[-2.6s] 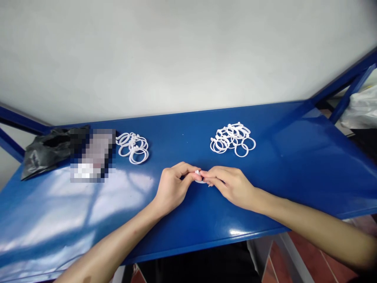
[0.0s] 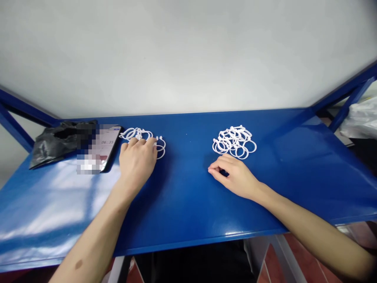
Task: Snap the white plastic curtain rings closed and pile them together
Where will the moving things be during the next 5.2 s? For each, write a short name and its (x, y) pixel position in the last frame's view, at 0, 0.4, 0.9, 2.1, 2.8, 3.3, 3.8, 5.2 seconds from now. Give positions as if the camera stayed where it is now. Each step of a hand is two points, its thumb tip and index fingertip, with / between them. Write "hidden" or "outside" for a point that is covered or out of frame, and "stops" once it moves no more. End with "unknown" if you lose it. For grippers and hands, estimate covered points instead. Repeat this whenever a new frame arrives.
white plastic curtain ring: hidden hidden (205, 164) (204, 171) (246, 141) (239, 139) hidden hidden
white plastic curtain ring: (158, 153) (158, 153) (158, 153) (158, 153) (158, 153) (158, 153) (160, 154) (198, 170)
left hand: (156, 146)/(155, 142) (151, 145)/(151, 141) (200, 166)/(204, 157) (202, 170)/(204, 172) (203, 165)/(203, 160) (198, 161)/(198, 155) (155, 150)/(162, 143) (191, 164)/(196, 168)
right hand: (210, 170)/(210, 172) (211, 170)/(210, 172) (204, 179)/(201, 169) (211, 174)/(206, 174) (241, 138)/(238, 135) (236, 142)/(234, 137) (225, 154)/(219, 154) (203, 172)/(198, 171)

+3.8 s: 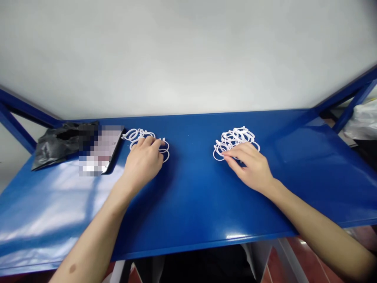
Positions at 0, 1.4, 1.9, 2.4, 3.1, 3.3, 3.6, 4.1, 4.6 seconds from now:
white plastic curtain ring: (163, 156) (201, 172) (215, 157) (230, 143) hidden hidden hidden hidden hidden
white plastic curtain ring: (163, 146) (163, 146) (163, 146) (169, 150) (198, 168) (201, 167) (200, 172) (220, 153) (254, 143)
left hand: (157, 151)/(164, 145) (194, 167)/(199, 170) (193, 158)/(192, 148) (164, 146)/(164, 141) (198, 169)/(200, 166) (198, 166)/(200, 165) (198, 169)/(205, 169) (183, 150)/(182, 140) (154, 142)/(153, 143)
right hand: (228, 156)/(223, 156) (206, 174)/(201, 173) (217, 152)/(214, 149) (227, 140)/(225, 136) (204, 174)/(203, 172) (207, 172)/(205, 168) (206, 176)/(202, 177) (221, 151)/(216, 149) (253, 137)/(253, 137)

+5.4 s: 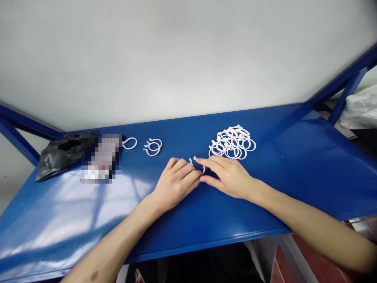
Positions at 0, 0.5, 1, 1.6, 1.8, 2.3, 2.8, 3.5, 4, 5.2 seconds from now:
white plastic curtain ring: (197, 166) (201, 165) (208, 169) (201, 174) (200, 175) (200, 177) (201, 166) (236, 135) hidden hidden
white plastic curtain ring: hidden (190, 161) (180, 157) (177, 158) (177, 158) (177, 158) (177, 158) (181, 162) (197, 169) (200, 174)
left hand: (200, 176)/(199, 176) (192, 171)/(200, 171) (194, 165)/(191, 162) (201, 171)/(199, 173) (200, 170)/(200, 175) (197, 172)/(203, 174) (200, 168)/(202, 164) (177, 155)/(178, 157) (191, 164)/(187, 171) (194, 169)/(194, 175)
right hand: (201, 177)/(198, 161) (206, 167)/(201, 159) (208, 163)/(203, 159) (206, 172)/(201, 173) (207, 174)/(199, 175) (210, 181)/(197, 178) (211, 169)/(201, 168) (234, 133)/(230, 133) (202, 172)/(202, 165) (206, 175)/(202, 178)

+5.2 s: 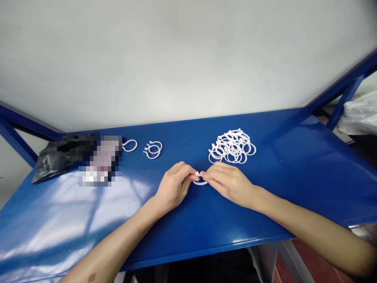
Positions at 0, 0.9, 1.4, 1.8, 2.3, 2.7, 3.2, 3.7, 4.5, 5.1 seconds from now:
white plastic curtain ring: (200, 178) (217, 145) (208, 146) stops
white plastic curtain ring: (156, 147) (154, 148) (158, 150) (170, 151) (199, 167) (197, 174) (201, 172) (219, 139) (215, 139) (215, 139)
white plastic curtain ring: (153, 152) (153, 152) (153, 152) (153, 152) (153, 152) (153, 152) (153, 152) (159, 150) (191, 171) (195, 176)
left hand: (194, 172)/(195, 179) (158, 150)/(155, 145) (160, 155)/(161, 156) (175, 156)/(177, 156) (193, 171)/(193, 168) (193, 169)/(195, 171) (193, 166)/(194, 166) (161, 149)/(156, 143) (186, 164)/(183, 170) (192, 168)/(192, 174)
right hand: (206, 179)/(202, 182) (215, 139)/(214, 141) (214, 137)/(210, 138) (203, 162)/(197, 156) (204, 167)/(202, 159) (200, 174)/(197, 175) (203, 166)/(200, 165) (220, 134)/(217, 137) (197, 171)/(195, 165) (200, 174)/(195, 175)

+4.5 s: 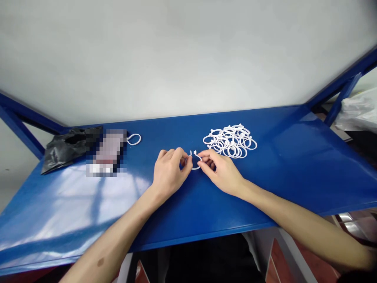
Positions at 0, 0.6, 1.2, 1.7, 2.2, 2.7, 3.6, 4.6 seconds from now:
white plastic curtain ring: (195, 160) (198, 166) (199, 168) (220, 135) (224, 128) stops
white plastic curtain ring: (134, 139) (134, 139) (134, 139) (134, 139) (136, 138) (150, 140) (200, 155) (204, 155)
left hand: (189, 157)/(186, 162) (194, 160)/(194, 166) (192, 163)/(193, 170) (179, 146)/(178, 146) (147, 139)/(140, 134) (154, 142)/(153, 143) (192, 157)/(191, 153) (194, 158)/(193, 156)
right hand: (199, 163)/(197, 158) (202, 166)/(197, 167) (204, 168)/(197, 167) (218, 132)/(216, 133) (221, 129)/(218, 131) (218, 135)/(215, 133) (205, 158)/(198, 146) (205, 154)/(199, 152)

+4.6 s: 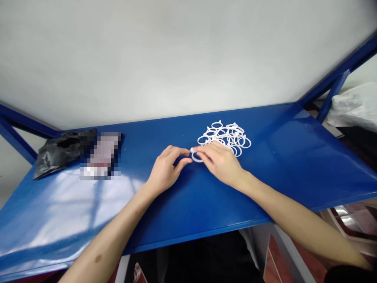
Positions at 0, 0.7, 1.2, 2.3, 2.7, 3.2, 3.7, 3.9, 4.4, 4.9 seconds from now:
white plastic curtain ring: (199, 155) (228, 137) hidden hidden hidden hidden hidden hidden hidden hidden
white plastic curtain ring: hidden hidden hidden hidden hidden (222, 152) (219, 154) (212, 159) (201, 170) (196, 167)
right hand: (199, 154)/(193, 151) (222, 131)/(221, 133) (191, 181)/(188, 175) (191, 181)/(189, 175) (192, 182)/(189, 175) (215, 145)/(224, 150) (217, 157)/(220, 159) (211, 164)/(214, 165) (207, 179)/(205, 168) (200, 171)/(198, 172)

